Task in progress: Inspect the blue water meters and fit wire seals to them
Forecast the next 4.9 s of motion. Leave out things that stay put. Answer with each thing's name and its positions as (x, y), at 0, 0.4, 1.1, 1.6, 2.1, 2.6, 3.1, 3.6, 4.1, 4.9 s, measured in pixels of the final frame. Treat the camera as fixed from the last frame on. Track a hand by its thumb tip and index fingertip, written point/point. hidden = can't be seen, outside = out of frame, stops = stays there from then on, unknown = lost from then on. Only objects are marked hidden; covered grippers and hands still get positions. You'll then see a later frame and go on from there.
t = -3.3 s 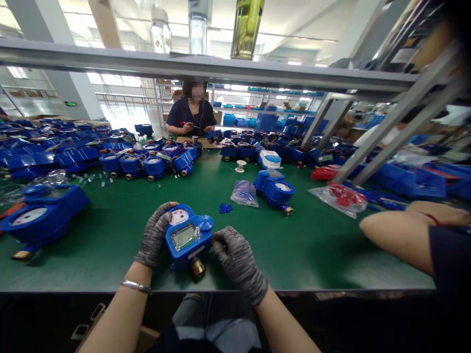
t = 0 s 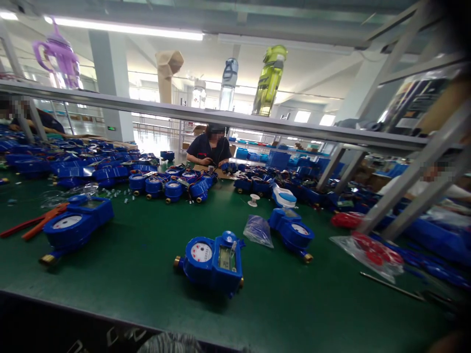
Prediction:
green wire seal with light blue tag: hidden (279, 347) (256, 308) (255, 310) (257, 312) (244, 299) (235, 311) outside (253, 351) (248, 349)

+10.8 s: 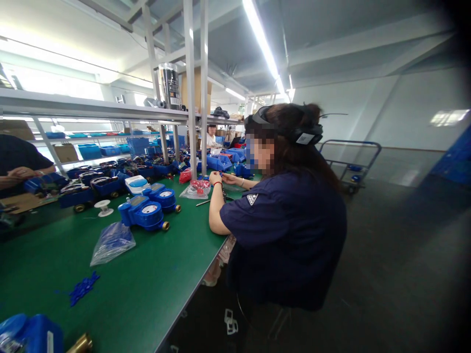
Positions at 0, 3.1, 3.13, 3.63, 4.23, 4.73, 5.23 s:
blue water meter with LCD: (29, 337) (29, 337) (29, 337) outside outside outside outside

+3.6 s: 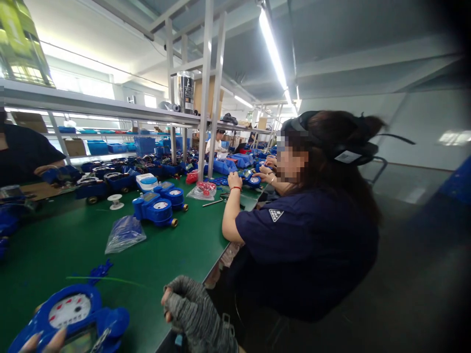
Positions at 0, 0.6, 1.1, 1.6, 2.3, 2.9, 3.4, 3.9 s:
blue water meter with LCD: (27, 333) outside outside outside outside stops
green wire seal with light blue tag: (177, 338) (156, 348) outside outside outside outside outside outside
right hand: (160, 292)/(165, 298) (144, 326)/(155, 321) (119, 335)/(134, 314) (109, 340)/(123, 321) outside outside/(114, 338) (93, 352)/(107, 334) outside

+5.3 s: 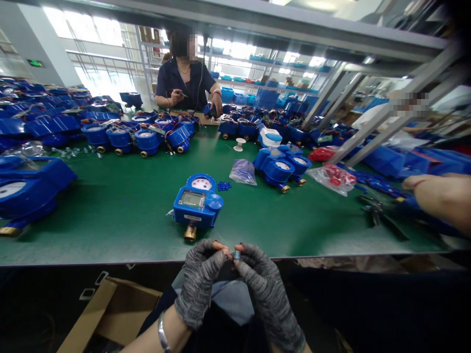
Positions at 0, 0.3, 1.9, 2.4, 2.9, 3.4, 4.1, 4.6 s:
green wire seal with light blue tag: (237, 255) (233, 255) hidden hidden hidden (218, 244) (215, 240) (214, 242)

